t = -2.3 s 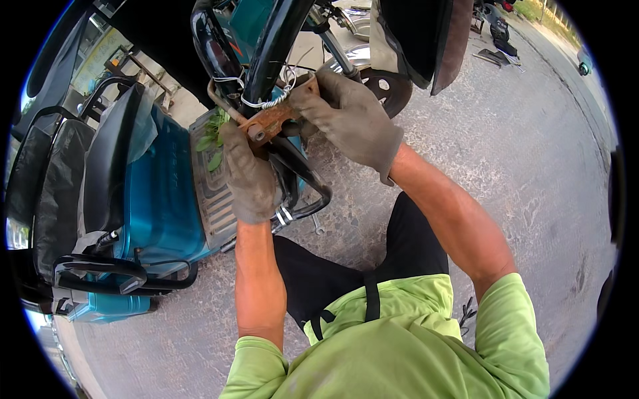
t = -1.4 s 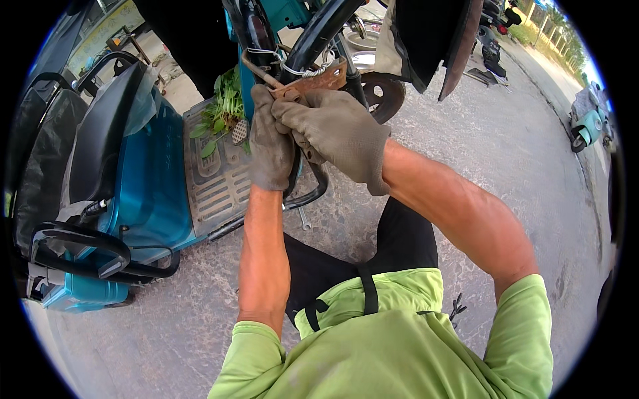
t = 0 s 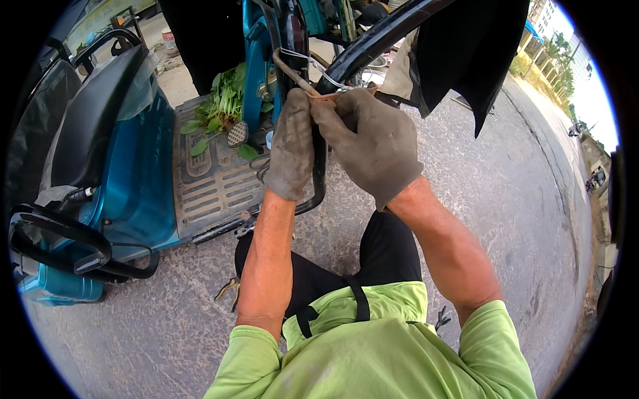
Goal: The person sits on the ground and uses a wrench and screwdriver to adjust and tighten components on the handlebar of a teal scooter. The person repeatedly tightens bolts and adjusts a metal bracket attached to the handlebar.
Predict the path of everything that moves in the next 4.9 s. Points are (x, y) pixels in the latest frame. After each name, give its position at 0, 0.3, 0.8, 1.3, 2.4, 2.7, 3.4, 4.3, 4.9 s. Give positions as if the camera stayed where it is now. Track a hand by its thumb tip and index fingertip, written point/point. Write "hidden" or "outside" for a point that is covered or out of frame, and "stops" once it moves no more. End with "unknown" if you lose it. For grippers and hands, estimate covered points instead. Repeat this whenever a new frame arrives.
rusty metal bracket plate: (337, 96) (343, 96) (339, 96) (326, 104) (316, 99) (330, 99) (341, 95) (338, 107) (318, 104)
left hand: (295, 97)/(326, 100) (294, 95)/(323, 104) (292, 96)/(320, 103) (273, 95)/(314, 97) (272, 131)/(249, 101) (309, 135)/(293, 96) (282, 96)/(316, 98) (283, 103)/(313, 102) (319, 104)/(306, 101)
right hand: (322, 108)/(336, 119) (323, 106)/(318, 127) (318, 108)/(322, 108) (368, 104)/(360, 114) (320, 96)/(297, 143) (313, 96)/(304, 136) (317, 110)/(319, 128) (389, 150)/(376, 148) (420, 238)/(416, 241)

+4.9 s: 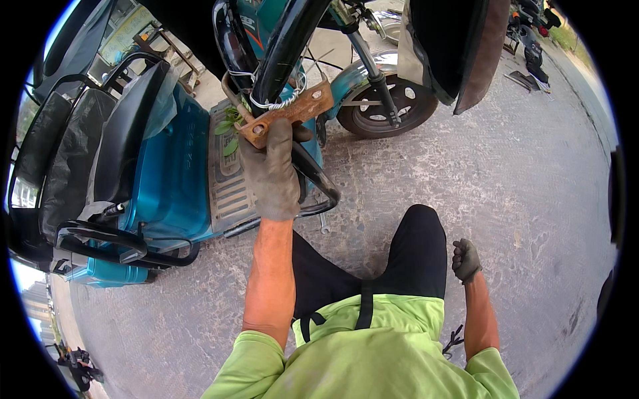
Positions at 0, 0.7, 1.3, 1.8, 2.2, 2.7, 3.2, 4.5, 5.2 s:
rusty metal bracket plate: (287, 115) (285, 116) (234, 98) (241, 103) (280, 121) (301, 119) (315, 112) (301, 120) (308, 111)
red-handled screwdriver: hidden hidden (407, 268) (403, 276) (452, 235) (520, 120) (169, 46) hidden (170, 59)
rusty U-bolt: (231, 95) (231, 98) (231, 99) (231, 101) (230, 102) (244, 99) (264, 86) hidden (268, 81)
left hand: (279, 118)/(279, 112) (272, 121)/(276, 113) (225, 120)/(240, 99) (239, 121)/(250, 99) (270, 127)/(261, 110) (298, 122)/(288, 112) (320, 120)/(297, 102) (320, 120)/(296, 98) (316, 117)/(296, 96)
right hand: (461, 239)/(456, 242) (452, 252)/(450, 250) (432, 273)/(433, 276) (397, 285)/(401, 286) (450, 239)/(449, 245) (573, 113)/(542, 76) (159, 94)/(155, 64) (196, 119)/(200, 98) (172, 53)/(200, 17)

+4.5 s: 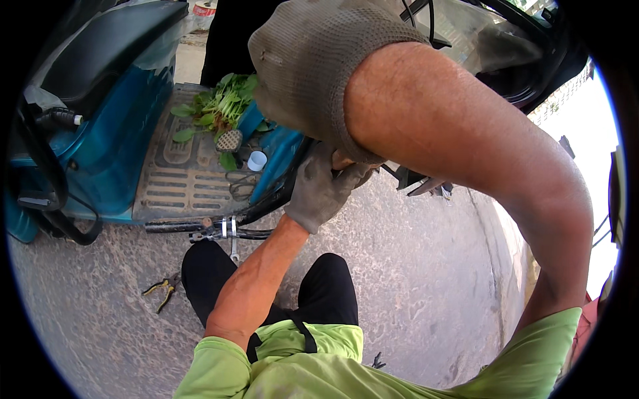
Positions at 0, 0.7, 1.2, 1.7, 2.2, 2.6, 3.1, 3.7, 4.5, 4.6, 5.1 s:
red-handled screwdriver: hidden (378, 66) (422, 82) (420, 98) (413, 110) (425, 85) (393, 258) (279, 279) stops
rusty U-bolt: hidden (340, 117) (341, 115) (341, 117) (340, 118) (332, 116) (321, 115) (316, 112) (323, 113) stops
left hand: (369, 170)/(346, 142) (370, 168)/(347, 141) (369, 172)/(363, 139) (370, 168)/(354, 138) (369, 165)/(350, 142) (368, 163)/(343, 144) (352, 160)/(335, 147) (350, 160)/(322, 145) (352, 161)/(332, 152) (351, 160)/(333, 150) (354, 170)/(339, 146)
right hand: (343, 116)/(349, 104) (350, 48)/(381, 53) (455, 65)/(429, 43) (446, 85)/(438, 76) (435, 104)/(421, 97) (434, 66)/(428, 60) (397, 231)/(406, 237) (285, 275)/(281, 274) (355, 175)/(365, 156) (350, 177)/(362, 158) (343, 172)/(361, 161)

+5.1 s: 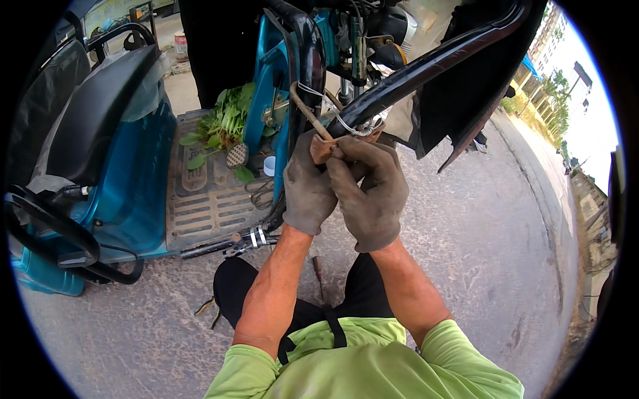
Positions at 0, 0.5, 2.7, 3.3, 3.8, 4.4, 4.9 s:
right hand: (332, 164)/(348, 147) (332, 160)/(349, 155) (326, 155)/(350, 157) (329, 149)/(351, 153) (339, 158)/(352, 149) stops

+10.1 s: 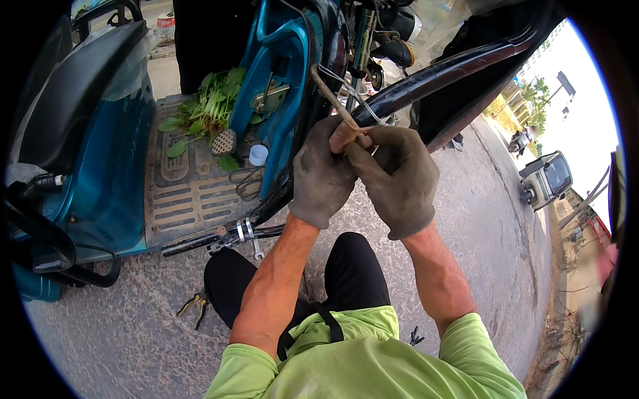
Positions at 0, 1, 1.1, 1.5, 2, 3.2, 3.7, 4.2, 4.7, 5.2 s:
rusty metal bracket plate: (343, 136) (343, 134) (343, 135) (343, 136) (340, 136) (337, 136) (351, 133) (340, 130) (335, 128) (330, 130)
rusty U-bolt: (323, 91) (323, 91) (322, 90) (322, 90) (320, 90) (315, 90) (309, 90) (307, 88) (313, 86) (314, 81)
small metal nut: (364, 142) (364, 139) (363, 141) (362, 141) (361, 140) (356, 139) (339, 137) (321, 136) (314, 139) (314, 133)
left hand: (362, 147)/(351, 126) (362, 148)/(346, 124) (362, 148)/(345, 123) (360, 148)/(343, 124) (357, 148)/(342, 125) (358, 147)/(339, 121) (355, 143)/(332, 128) (349, 135)/(326, 123) (332, 132)/(316, 114) (326, 132)/(299, 107)
right hand: (351, 149)/(370, 141) (358, 147)/(368, 145) (356, 144)/(368, 143) (357, 145)/(369, 144) (351, 147)/(366, 144) (345, 147)/(357, 142) (361, 164)/(370, 150) (387, 134)/(364, 134) (385, 109)/(346, 123) (380, 98)/(346, 115)

